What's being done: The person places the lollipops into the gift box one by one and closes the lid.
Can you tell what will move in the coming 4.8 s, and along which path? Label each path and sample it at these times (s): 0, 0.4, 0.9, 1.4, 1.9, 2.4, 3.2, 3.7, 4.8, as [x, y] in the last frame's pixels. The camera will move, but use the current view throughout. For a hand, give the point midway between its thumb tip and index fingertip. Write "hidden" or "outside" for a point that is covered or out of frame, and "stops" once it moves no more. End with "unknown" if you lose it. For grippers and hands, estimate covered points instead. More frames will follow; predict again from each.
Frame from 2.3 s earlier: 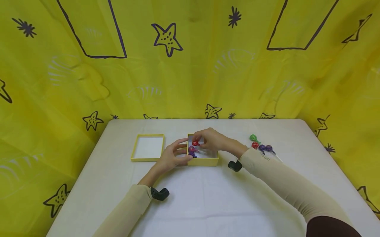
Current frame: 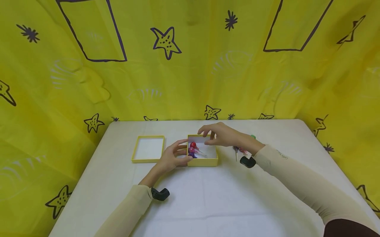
purple lollipop: [236, 146] [236, 146] [236, 146] [236, 146] [235, 145] [236, 145] [229, 136] [222, 130] [199, 139]
right hand: [205, 140] [216, 137] [230, 136] [237, 143] [237, 147] [237, 147] [232, 138] [224, 133] [201, 142]

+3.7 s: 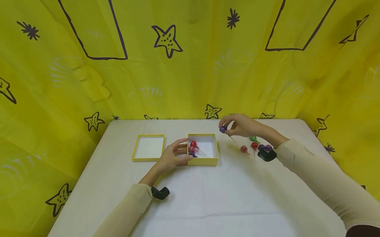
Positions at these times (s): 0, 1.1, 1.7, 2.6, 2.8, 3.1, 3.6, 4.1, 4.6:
purple lollipop: [223, 130] [200, 138] [195, 152] stops
right hand: [225, 132] [202, 141] [198, 153] [196, 156] [196, 156] [195, 157] [196, 157] [197, 155] [208, 144]

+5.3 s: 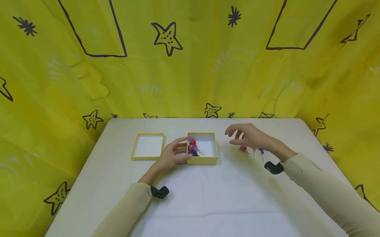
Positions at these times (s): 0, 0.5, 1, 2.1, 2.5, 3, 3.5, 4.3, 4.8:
pink lollipop: [243, 148] [243, 148] [243, 147] [243, 147] [243, 146] [241, 140] [238, 132] [225, 124] [208, 127]
right hand: [231, 140] [241, 145] [243, 149] [245, 149] [245, 149] [244, 143] [240, 136] [227, 127] [210, 130]

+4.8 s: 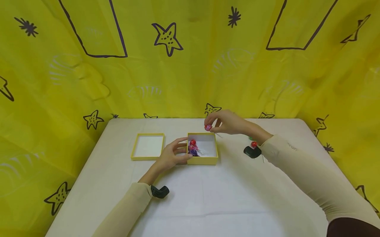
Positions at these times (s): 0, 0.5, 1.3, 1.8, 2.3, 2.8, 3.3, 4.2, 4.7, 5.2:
pink lollipop: [208, 127] [200, 135] [194, 145] stops
right hand: [210, 130] [201, 138] [195, 148] [194, 150] [194, 150] [195, 151] [198, 149] [217, 136] [231, 132] [245, 131]

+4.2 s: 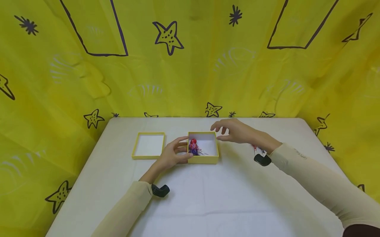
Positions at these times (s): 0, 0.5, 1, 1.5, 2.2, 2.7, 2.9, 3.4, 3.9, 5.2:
green lollipop: [253, 136] [253, 136] [253, 136] [253, 136] [252, 136] [252, 136] [252, 136] [250, 130] [244, 124] [213, 117]
right hand: [217, 135] [231, 131] [246, 131] [253, 133] [254, 137] [254, 137] [254, 137] [253, 133] [246, 126] [216, 117]

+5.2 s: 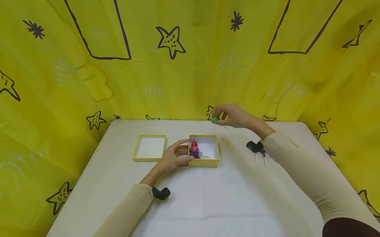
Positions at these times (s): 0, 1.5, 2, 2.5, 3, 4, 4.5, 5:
green lollipop: [214, 120] [193, 143] stops
right hand: [218, 120] [200, 146] [201, 144] [197, 146] [200, 151] [202, 147] [212, 142] [229, 138]

